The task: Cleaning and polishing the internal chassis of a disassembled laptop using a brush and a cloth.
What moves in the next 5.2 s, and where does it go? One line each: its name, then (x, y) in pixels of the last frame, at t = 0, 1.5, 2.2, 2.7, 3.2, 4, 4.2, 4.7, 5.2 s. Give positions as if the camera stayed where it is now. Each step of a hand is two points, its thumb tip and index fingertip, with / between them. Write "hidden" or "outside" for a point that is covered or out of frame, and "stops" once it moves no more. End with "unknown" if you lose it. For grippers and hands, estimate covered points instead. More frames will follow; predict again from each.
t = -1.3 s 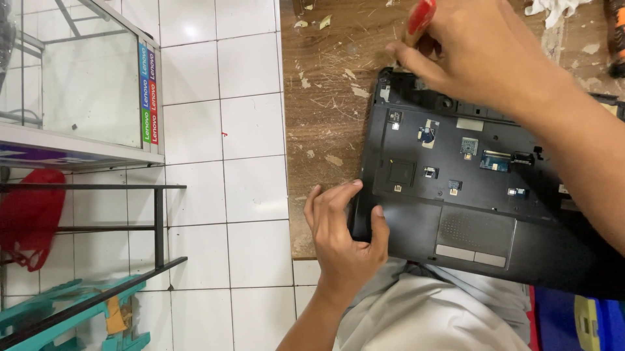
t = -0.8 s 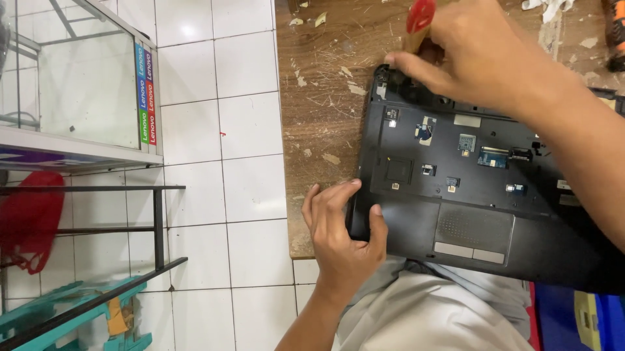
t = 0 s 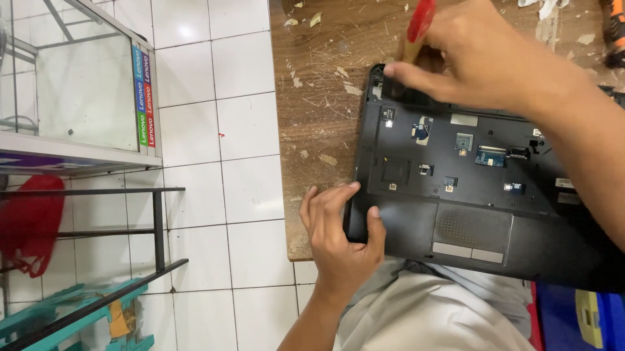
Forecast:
wooden brush with red-tipped handle: (412, 45) (499, 76) (614, 24) outside outside outside outside outside outside
black laptop chassis: (493, 179) (508, 187) (496, 177) (509, 167) (511, 159) (511, 160) (502, 163) (488, 167) (484, 169)
left hand: (372, 209)/(355, 186) (372, 215)/(361, 196) (453, 278)/(427, 242) (532, 266)/(520, 229) (559, 258)/(525, 218) (447, 98)/(445, 63) (416, 99)/(413, 70) (410, 119)/(404, 83) (394, 105)/(392, 70)
right hand: (398, 72)/(412, 63) (460, 98)/(470, 96) (577, 23)/(594, 29) outside outside outside outside outside outside

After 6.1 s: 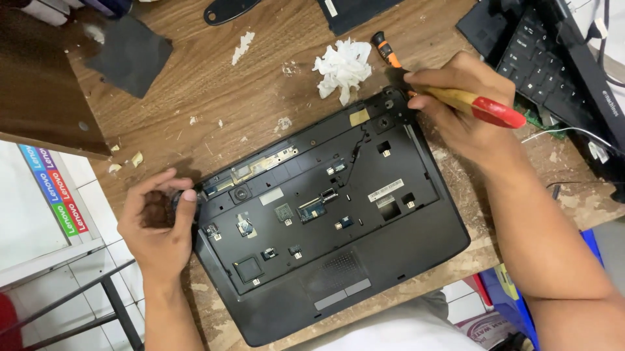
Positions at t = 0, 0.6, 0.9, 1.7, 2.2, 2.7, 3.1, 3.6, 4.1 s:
wooden brush with red-tipped handle: (461, 101) (465, 96) (475, 97) (458, 109) (444, 157) (447, 158) (435, 169) (509, 120) (447, 142)
right hand: (404, 99)/(412, 77) (417, 102)/(432, 110) (419, 100)/(432, 97) (411, 117)/(422, 122) (375, 162)/(419, 157) (386, 136)/(429, 154) (376, 150)/(425, 166) (435, 103)/(469, 119) (396, 135)/(423, 146)

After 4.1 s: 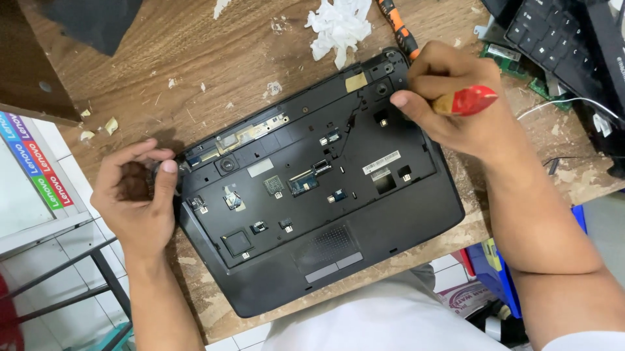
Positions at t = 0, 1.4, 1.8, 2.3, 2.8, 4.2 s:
wooden brush with red-tipped handle: (449, 103) (425, 167) (374, 195) (414, 150) (428, 130) (474, 42)
black laptop chassis: (316, 181) (308, 189) stops
right hand: (393, 95)/(423, 108) (414, 204)/(397, 190) (355, 228)/(345, 213) (369, 166)/(373, 157) (381, 140)/(390, 135) (455, 58)/(473, 23)

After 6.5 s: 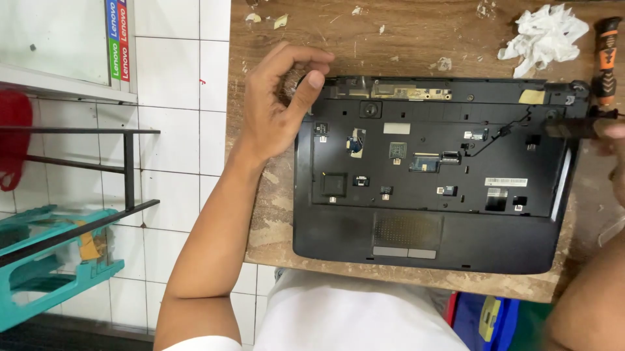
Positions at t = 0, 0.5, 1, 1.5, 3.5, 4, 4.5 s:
wooden brush with red-tipped handle: (594, 128) (588, 130) (418, 125) (329, 140) hidden outside (612, 107)
orange and black screwdriver: (606, 66) (606, 66) (606, 66) (606, 66) outside outside outside
left hand: (325, 78)/(331, 62) (331, 76)/(338, 62) (305, 63)/(332, 57) (289, 57)/(317, 53) (293, 47)/(308, 42) (312, 48)/(312, 32) (313, 49)/(313, 33)
right hand: (610, 126)/(602, 129) (525, 138)/(558, 128) (393, 135)/(402, 124) (306, 148)/(317, 141) outside outside (593, 107)/(622, 80)

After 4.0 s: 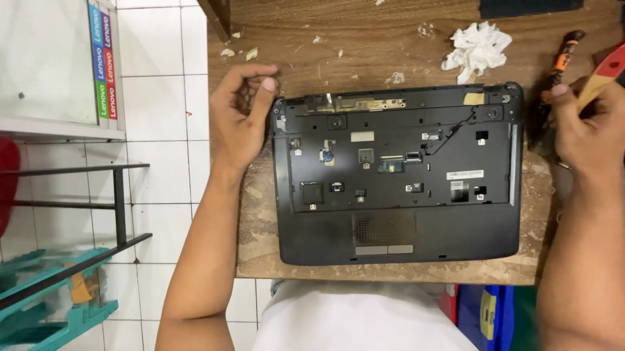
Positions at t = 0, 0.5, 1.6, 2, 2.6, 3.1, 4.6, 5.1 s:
wooden brush with red-tipped handle: (589, 93) (538, 108) (520, 95) (518, 97) stops
crumpled white tissue: (477, 49) (477, 49) (477, 49) (453, 47) (487, 156) (495, 156) (488, 166) (487, 167)
left hand: (276, 84)/(276, 71) (278, 84)/(277, 71) (280, 82)/(279, 69) (279, 80)/(277, 67) (287, 86)/(287, 77) (287, 86)/(285, 76) stops
right hand: (561, 88)/(562, 95) (527, 109)/(545, 85) (540, 76)/(550, 59) (473, 51)/(456, 43) (506, 166)/(490, 153) (510, 162)/(502, 149) (508, 170)/(501, 158) (511, 173)/(500, 163)

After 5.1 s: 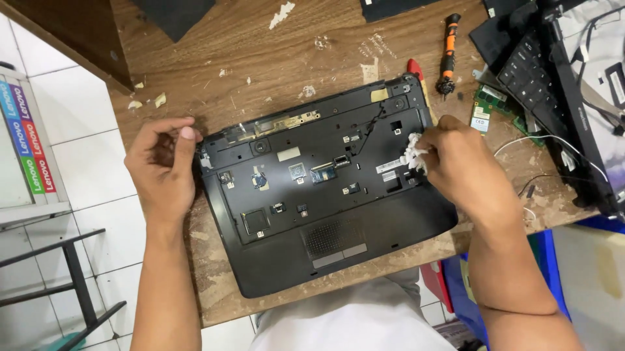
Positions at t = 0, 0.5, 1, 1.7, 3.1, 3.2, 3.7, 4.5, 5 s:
crumpled white tissue: (415, 153) (410, 135) (410, 123) (408, 130) (390, 156) (385, 150) (375, 151) (363, 168) (353, 173)
right hand: (432, 156)/(422, 149) (427, 135)/(416, 132) (431, 128)/(419, 116) (425, 134)/(415, 128) (410, 149)/(398, 151) (405, 146)/(391, 144) (390, 148)/(384, 150) (380, 161)/(374, 170) (372, 166)/(361, 176)

